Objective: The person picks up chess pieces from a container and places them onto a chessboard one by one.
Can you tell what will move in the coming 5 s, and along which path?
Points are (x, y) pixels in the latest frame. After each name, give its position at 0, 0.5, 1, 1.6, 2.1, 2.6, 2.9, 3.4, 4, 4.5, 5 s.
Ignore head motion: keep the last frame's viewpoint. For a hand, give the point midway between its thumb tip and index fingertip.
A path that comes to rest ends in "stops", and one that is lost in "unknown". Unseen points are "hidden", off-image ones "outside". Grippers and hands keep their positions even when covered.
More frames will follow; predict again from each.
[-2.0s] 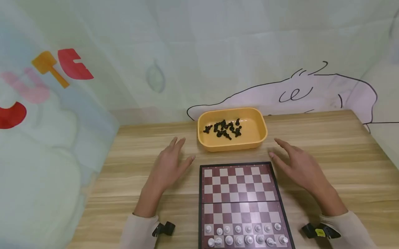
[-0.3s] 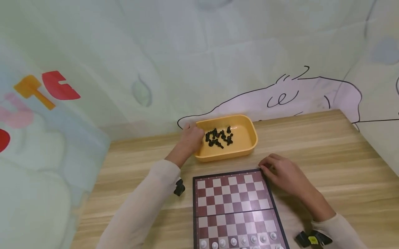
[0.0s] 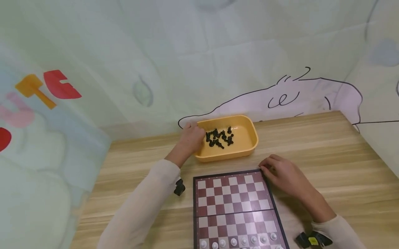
black chess pawn: hidden hidden (202, 135) (201, 147) (199, 161) (201, 180) (202, 187) (203, 192) stops
left hand: (193, 139) (197, 140) (196, 136) (193, 145) (192, 159) (193, 178) (194, 185) (196, 191) (195, 191) (190, 183) (189, 157)

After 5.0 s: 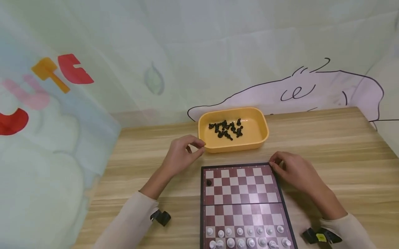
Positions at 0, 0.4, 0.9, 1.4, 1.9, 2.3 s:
left hand: (198, 147) (202, 137) (202, 125) (207, 126) (213, 127) (221, 125)

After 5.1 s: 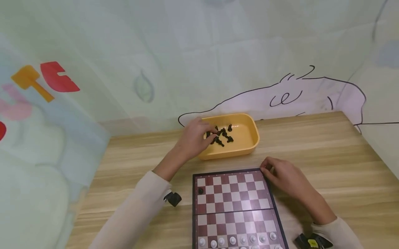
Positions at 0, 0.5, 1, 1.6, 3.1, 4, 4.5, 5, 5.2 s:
black chess rook: (217, 134) (203, 156) (202, 172) (201, 180) stops
left hand: (209, 135) (197, 153) (196, 168) (195, 177) (187, 163) (189, 136) (194, 130) (196, 131) (197, 131)

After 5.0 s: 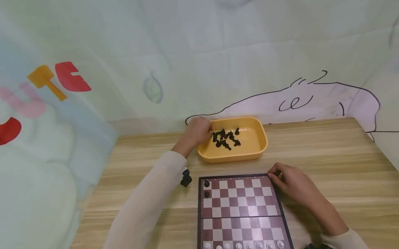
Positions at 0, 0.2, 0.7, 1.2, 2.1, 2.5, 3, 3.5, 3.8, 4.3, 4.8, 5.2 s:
black chess pawn: hidden hidden hidden hidden (217, 134) (216, 137) (216, 150) (218, 166) (216, 173) (217, 181) (217, 189) (216, 192)

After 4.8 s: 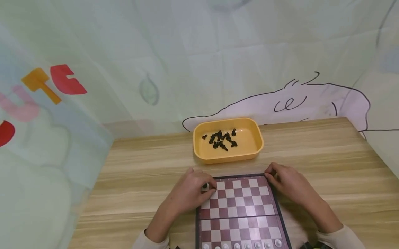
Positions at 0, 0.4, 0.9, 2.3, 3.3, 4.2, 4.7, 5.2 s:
left hand: (208, 187) (208, 191) (207, 193) (201, 147) (200, 140) stops

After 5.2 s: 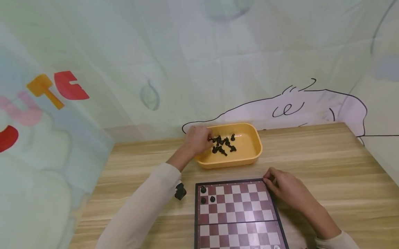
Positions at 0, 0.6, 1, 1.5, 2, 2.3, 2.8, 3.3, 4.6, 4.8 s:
black chess knight: hidden (207, 140) (212, 145) (215, 153) (211, 164) (211, 171) (211, 181) (212, 187) stops

